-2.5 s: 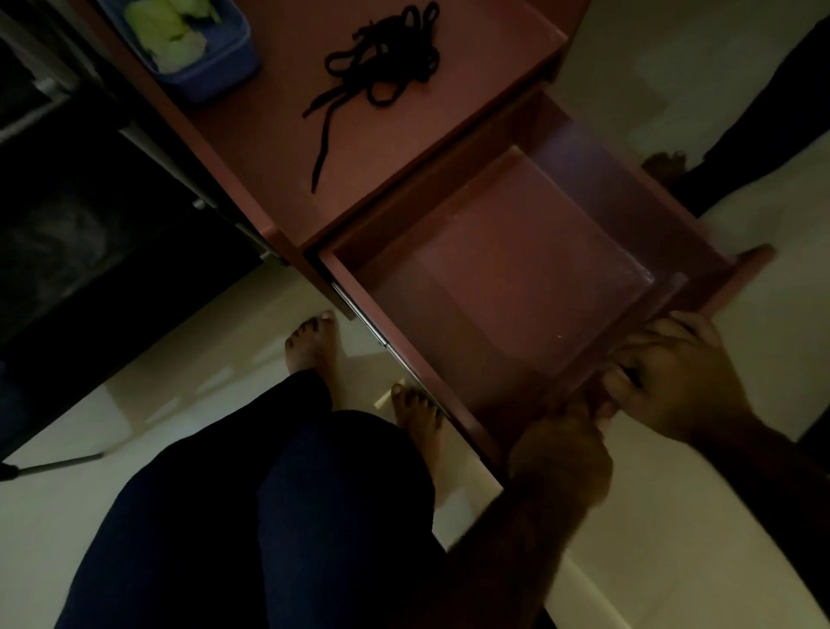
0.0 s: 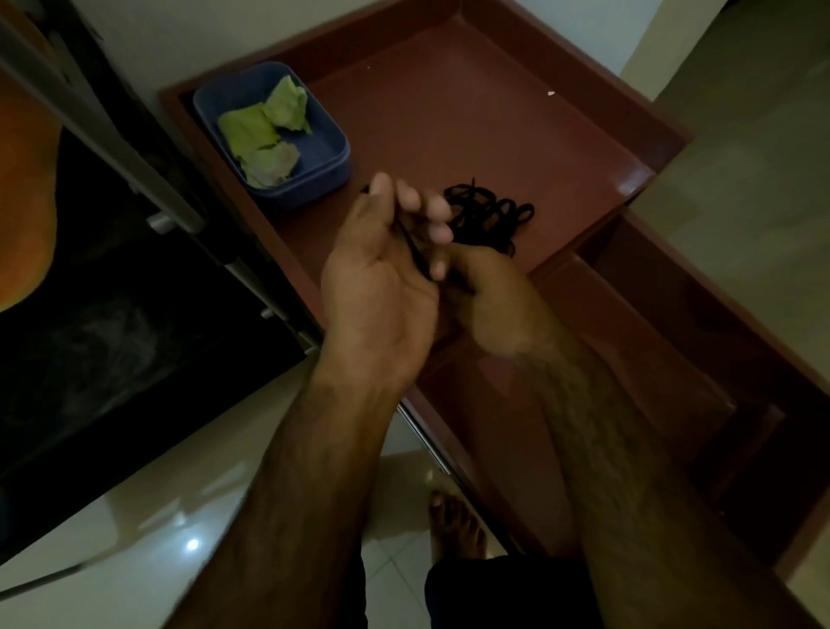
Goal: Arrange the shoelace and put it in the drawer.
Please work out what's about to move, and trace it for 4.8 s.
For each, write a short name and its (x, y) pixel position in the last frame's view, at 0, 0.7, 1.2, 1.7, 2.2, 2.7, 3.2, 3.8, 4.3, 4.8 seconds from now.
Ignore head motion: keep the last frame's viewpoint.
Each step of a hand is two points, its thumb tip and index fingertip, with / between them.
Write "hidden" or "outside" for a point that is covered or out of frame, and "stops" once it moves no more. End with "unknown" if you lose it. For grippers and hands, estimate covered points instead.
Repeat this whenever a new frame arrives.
black shoelace: (434, 253) (471, 253) (446, 245) (453, 279) (464, 261) (455, 304) (457, 259) (410, 257) (473, 283) (442, 286)
left hand: (388, 189)/(420, 212) (504, 273)/(469, 347) (446, 268)/(447, 275) (477, 241)/(477, 313) (472, 256)/(461, 303) (487, 269)/(498, 325) (467, 244)/(460, 302) (351, 199)/(444, 213) (467, 234)/(482, 340) (425, 228)/(478, 251)
right hand: (439, 274)/(404, 258) (452, 238)/(426, 242) (467, 298)/(451, 312) (467, 271)/(446, 278) (488, 274)/(472, 282) (473, 272)/(457, 277) (491, 267)/(474, 276) (450, 320)/(450, 336) (484, 277)/(479, 292) (456, 327)/(457, 351)

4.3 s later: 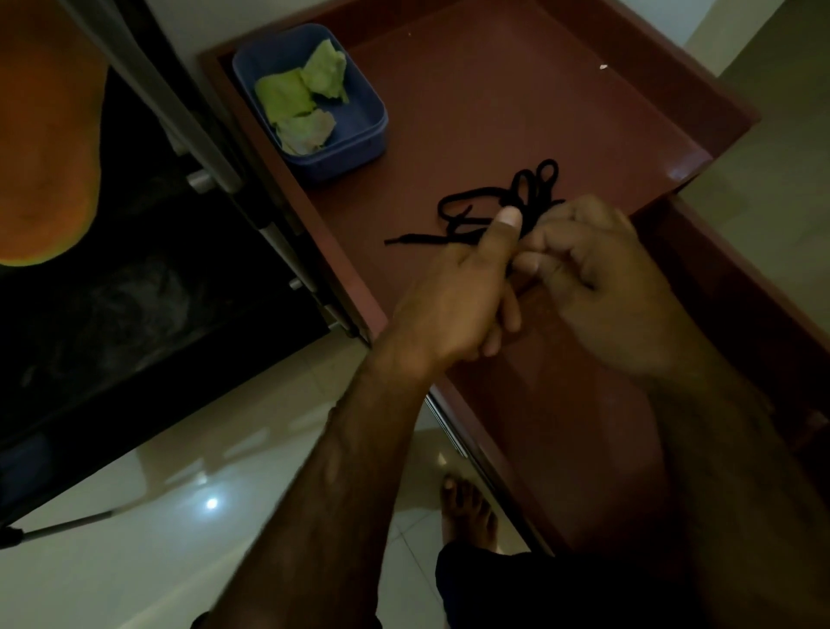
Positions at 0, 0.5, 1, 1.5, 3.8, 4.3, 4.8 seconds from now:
black shoelace: (511, 263) (478, 264) (458, 252) (499, 302) (587, 470) stops
black shoelace: (506, 201) (506, 201) (506, 201) (506, 201) hidden (483, 244) (508, 225)
left hand: (509, 210)/(515, 323) (464, 202)/(518, 230) (453, 202)/(498, 271) (502, 253)/(553, 331) unknown
right hand: (521, 258)/(515, 273) (488, 309)/(488, 333) (548, 232)/(517, 229) (520, 300)/(507, 297) unknown

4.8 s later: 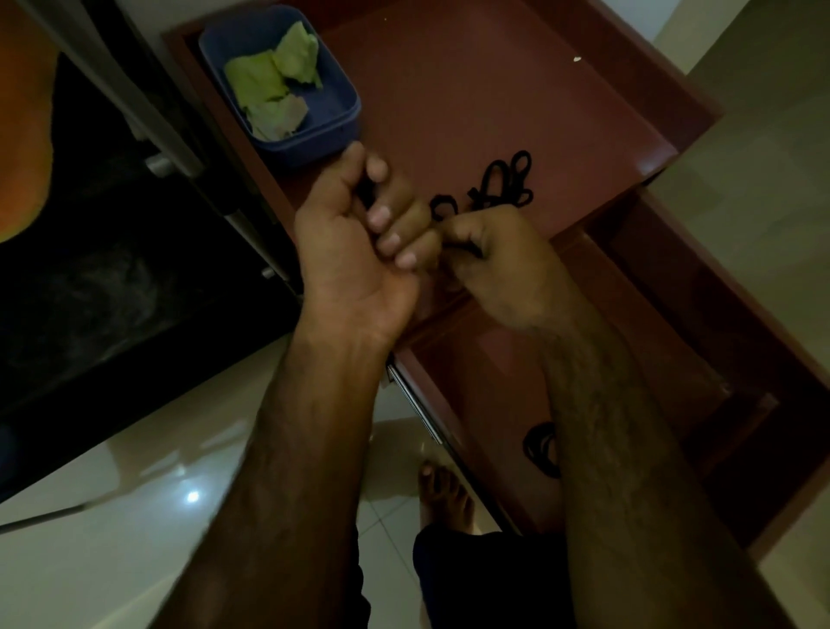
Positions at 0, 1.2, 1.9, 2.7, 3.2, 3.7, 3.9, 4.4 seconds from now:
black shoelace: (460, 214) (379, 183) (462, 208) (428, 250) (441, 243) (408, 211) (404, 214) (444, 263)
left hand: (373, 156)/(390, 181) (390, 128)/(417, 182) (435, 177)/(423, 256) (392, 152)/(430, 191) (444, 172)/(454, 276) (332, 126)/(440, 167) (362, 135)/(446, 181) (400, 138)/(488, 294)
right hand: (427, 255)/(405, 260) (444, 210)/(441, 239) (451, 220)/(443, 222) (445, 242)/(453, 276) (468, 203)/(462, 205) (448, 244)/(469, 288) (468, 236)/(475, 283) (475, 186)/(480, 226)

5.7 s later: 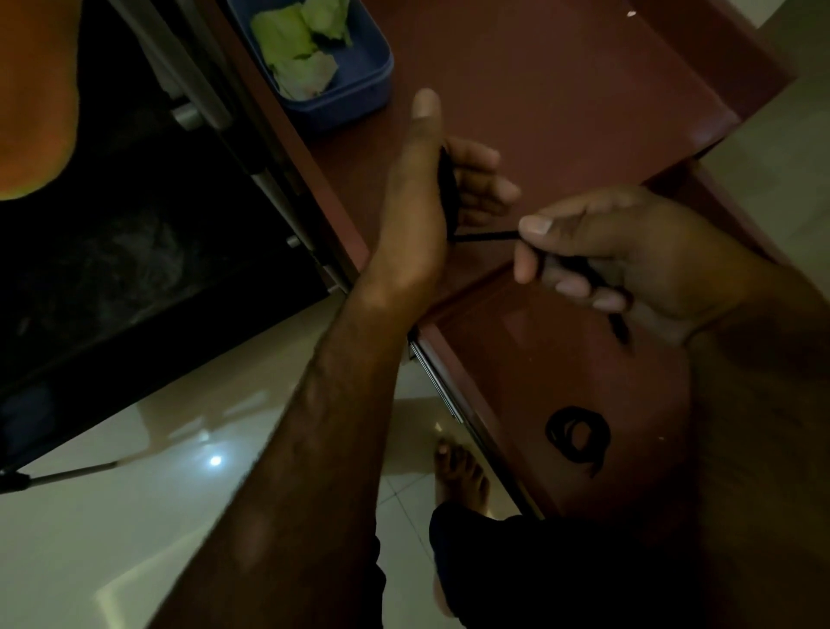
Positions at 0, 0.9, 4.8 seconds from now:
red-brown wooden drawer: (635, 361) (635, 361) (641, 379)
black shoelace: (450, 201) (470, 191) (592, 311)
left hand: (421, 109)/(496, 183) (427, 132)/(531, 154) unknown
right hand: (526, 223)/(529, 282) (500, 252)/(482, 247) outside

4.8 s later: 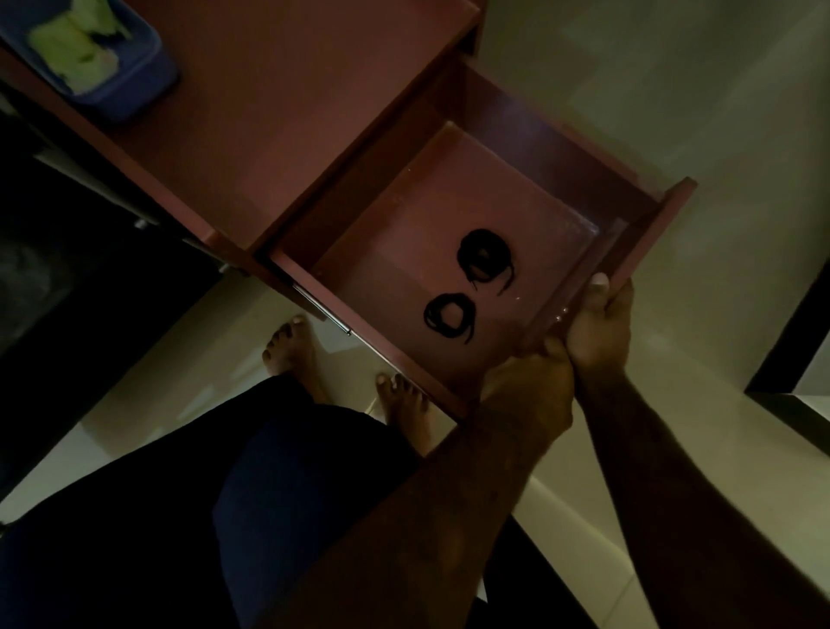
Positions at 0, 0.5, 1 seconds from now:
red-brown wooden drawer: (477, 246) (417, 202) (404, 190)
right hand: (607, 275)/(616, 261) (515, 211)/(528, 205) (513, 201)/(517, 190)

